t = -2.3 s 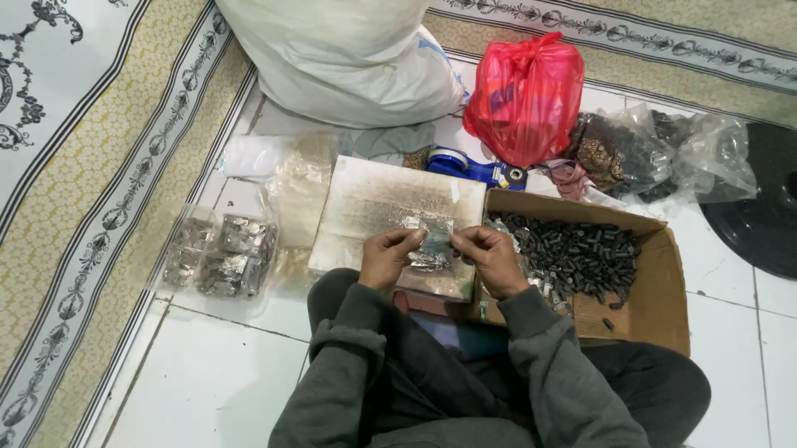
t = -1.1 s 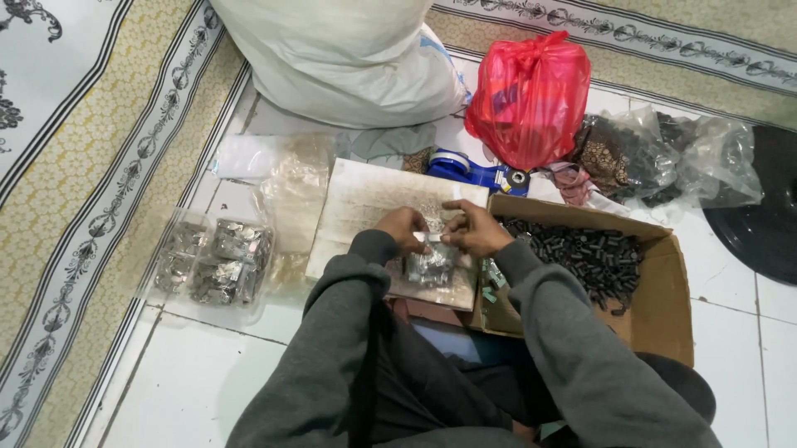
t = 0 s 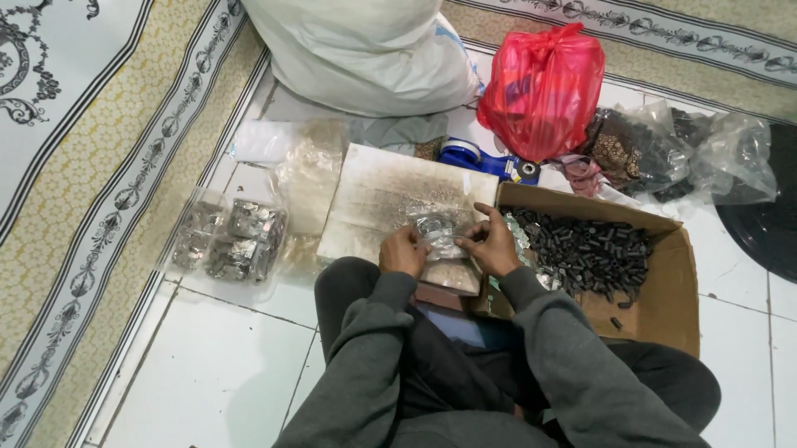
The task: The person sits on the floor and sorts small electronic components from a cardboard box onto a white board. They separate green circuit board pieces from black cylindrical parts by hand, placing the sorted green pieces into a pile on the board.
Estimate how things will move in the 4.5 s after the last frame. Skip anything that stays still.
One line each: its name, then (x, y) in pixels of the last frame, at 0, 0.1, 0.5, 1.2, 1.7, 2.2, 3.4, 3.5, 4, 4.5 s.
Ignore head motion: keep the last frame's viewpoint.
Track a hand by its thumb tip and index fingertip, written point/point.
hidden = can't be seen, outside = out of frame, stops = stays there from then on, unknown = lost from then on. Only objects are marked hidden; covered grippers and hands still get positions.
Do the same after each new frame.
right hand: (460, 242)/(479, 204) (459, 239)/(475, 205) (456, 239)/(469, 203) (457, 238)/(469, 208) (454, 237)/(472, 208) (463, 212)/(476, 194) (432, 217)/(432, 199) (431, 216)/(432, 200) (431, 216)/(432, 200) (438, 205)/(439, 189)

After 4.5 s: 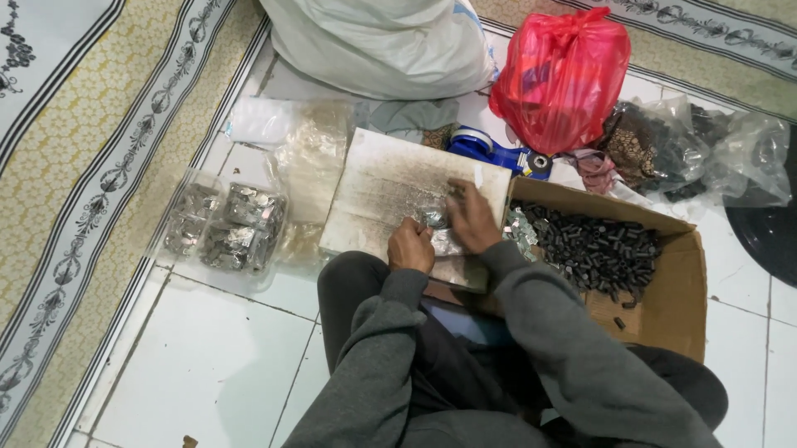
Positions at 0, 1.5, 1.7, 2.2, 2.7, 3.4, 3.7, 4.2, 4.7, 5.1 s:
left hand: (426, 231)/(420, 231) (448, 235)/(423, 232) (443, 239)/(419, 232) (443, 238)/(419, 232) (441, 238)/(417, 231) (425, 229)/(417, 229) (427, 228)/(414, 229) (444, 250)/(426, 225) (438, 228)/(414, 212) (443, 250)/(417, 213)
right hand: (446, 199)/(448, 182) (446, 226)/(452, 215) (450, 218)/(454, 215) (447, 216)/(452, 213) (445, 215)/(447, 211) (428, 232)/(435, 193) (439, 230)/(442, 194) (451, 247)/(455, 216) (451, 261)/(458, 236) (450, 239)/(459, 210)

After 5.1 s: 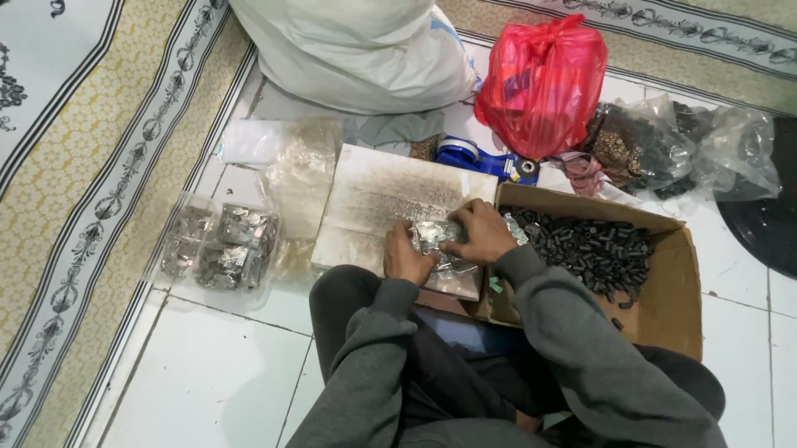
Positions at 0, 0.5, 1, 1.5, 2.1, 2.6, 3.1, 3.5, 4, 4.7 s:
small clear plastic bag of metal pieces: (438, 241) (452, 237) (449, 243) (438, 233) (277, 245) (211, 247) (190, 236) (186, 232) (192, 228) (183, 220)
left hand: (435, 258)/(408, 223) (463, 249)/(422, 226) (464, 239)/(446, 236) (458, 241)/(417, 221) (270, 249)/(262, 247) (209, 265)/(192, 264) (196, 245)/(174, 247) (203, 244)/(177, 243) (183, 244)/(180, 241) (385, 228)/(381, 222)
right hand: (442, 247)/(450, 218) (478, 192)/(461, 198) (460, 226)/(461, 227) (449, 223)/(452, 220) (288, 228)/(294, 222) (231, 234)/(229, 220) (208, 234)/(202, 219) (195, 250)/(182, 239) (194, 257)/(173, 241) (458, 301)/(458, 286)

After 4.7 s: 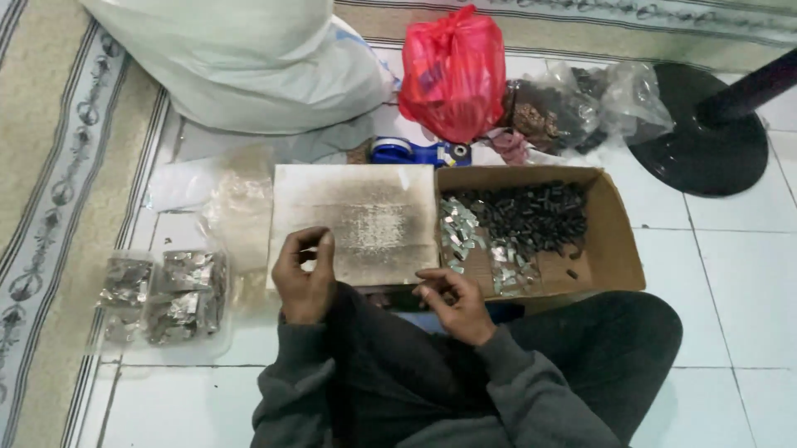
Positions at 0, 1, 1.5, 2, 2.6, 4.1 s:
handful of green and silver circuit pieces: hidden hidden hidden (461, 224) (458, 241) (392, 221)
left hand: (328, 236)/(323, 232) (480, 261)/(482, 255) (478, 250)/(456, 238) (477, 251)/(459, 244) (464, 256)/(449, 256) (372, 193)/(377, 195)
right hand: (420, 290)/(416, 275) (501, 241)/(500, 238) (474, 227)/(483, 214) (460, 219)/(464, 212) (460, 230)/(458, 222) (410, 198)/(396, 206)

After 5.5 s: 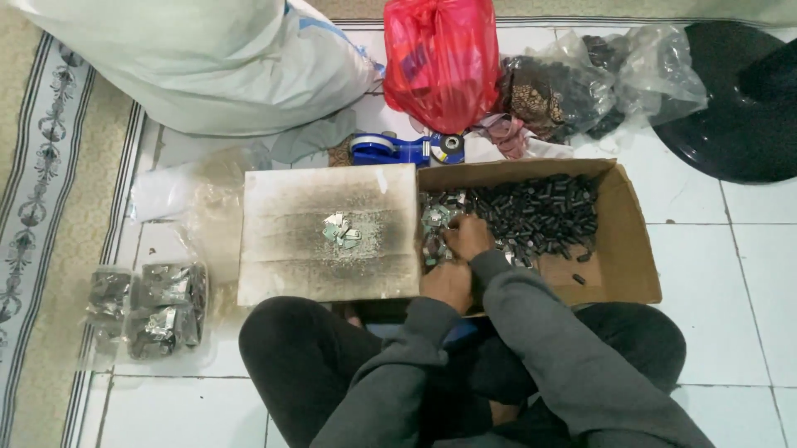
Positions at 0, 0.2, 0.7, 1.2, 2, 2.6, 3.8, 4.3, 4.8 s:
left hand: (464, 286)/(460, 285) (464, 291)/(460, 295) (464, 287)/(455, 284) (462, 287)/(456, 288) (464, 287)/(459, 288) (464, 280)/(457, 282) (455, 228)/(475, 241) (451, 225)/(480, 236) (454, 221)/(469, 235)
right hand: (449, 228)/(450, 225) (445, 235)/(449, 233) (554, 198)/(555, 197) (499, 249)/(503, 244) (495, 239)/(492, 228) (489, 270)/(487, 241) (478, 247)/(480, 242) (474, 248)/(473, 244) (473, 252)/(470, 246)

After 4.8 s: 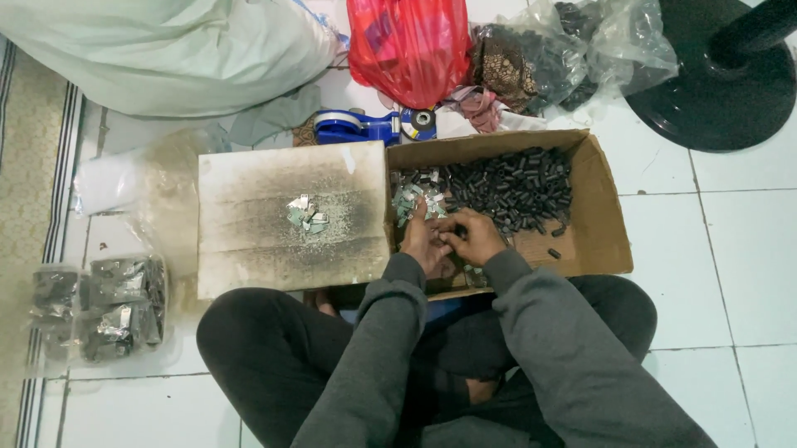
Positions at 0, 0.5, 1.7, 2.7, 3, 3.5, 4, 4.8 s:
left hand: (423, 200)/(440, 214) (437, 233)/(434, 234) (431, 217)/(444, 230) (440, 233)/(442, 236) (438, 229)/(443, 239) (441, 227)/(440, 236) (441, 229)/(445, 238) (437, 216)/(449, 230)
right hand: (444, 231)/(440, 225) (476, 256)/(467, 221) (475, 249)/(477, 241) (469, 245)/(472, 239) (468, 244)/(468, 233) (476, 265)/(469, 230) (469, 257)/(468, 243) (467, 245)/(474, 234)

